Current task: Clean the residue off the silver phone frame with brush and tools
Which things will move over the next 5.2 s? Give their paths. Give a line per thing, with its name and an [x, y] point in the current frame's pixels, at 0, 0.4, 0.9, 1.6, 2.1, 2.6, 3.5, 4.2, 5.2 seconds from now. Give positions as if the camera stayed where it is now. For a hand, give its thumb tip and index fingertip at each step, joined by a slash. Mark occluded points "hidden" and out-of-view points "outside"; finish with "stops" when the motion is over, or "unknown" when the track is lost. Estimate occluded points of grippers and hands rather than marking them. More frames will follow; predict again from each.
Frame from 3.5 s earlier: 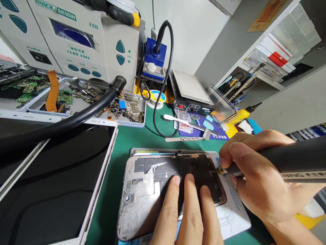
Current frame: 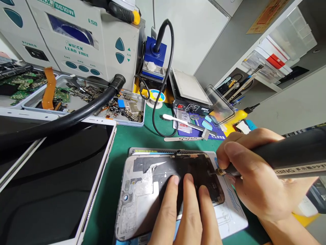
dark grey electric grinding pen: [287, 157] [287, 163] [287, 160] [287, 159] [289, 159] [289, 160] [291, 164] [293, 171] [292, 169]
right hand: [221, 143]/[237, 165] [219, 146]/[239, 172] [221, 143]/[237, 167] [223, 143]/[238, 168] [222, 144]/[241, 169] [222, 143]/[239, 166] [224, 145]/[240, 170] [223, 152]/[238, 176] [223, 152]/[245, 174]

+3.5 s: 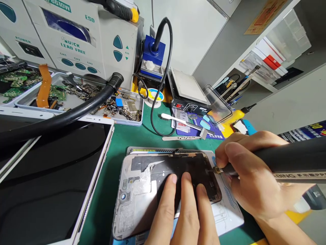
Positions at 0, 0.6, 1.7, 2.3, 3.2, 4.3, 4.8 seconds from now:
dark grey electric grinding pen: [285, 162] [288, 169] [287, 167] [287, 170] [286, 167] [285, 168] [284, 166]
right hand: [221, 144]/[237, 169] [220, 151]/[235, 175] [221, 151]/[242, 173] [224, 151]/[247, 176] [222, 147]/[238, 172] [223, 146]/[241, 172] [221, 145]/[238, 170]

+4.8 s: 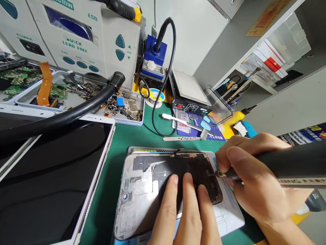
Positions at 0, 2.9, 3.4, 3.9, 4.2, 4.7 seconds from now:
dark grey electric grinding pen: [288, 167] [298, 170] [295, 161] stops
left hand: [213, 217]/[206, 195] [211, 228]/[207, 196] unknown
right hand: [223, 145]/[241, 171] [221, 146]/[247, 173] [224, 146]/[245, 172] stops

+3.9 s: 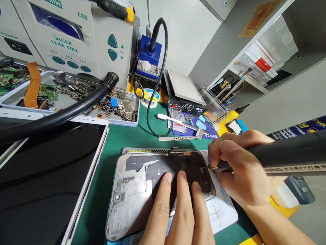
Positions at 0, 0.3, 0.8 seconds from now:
left hand: [205, 229]/[204, 197] [204, 230]/[203, 197] [209, 222]/[199, 191]

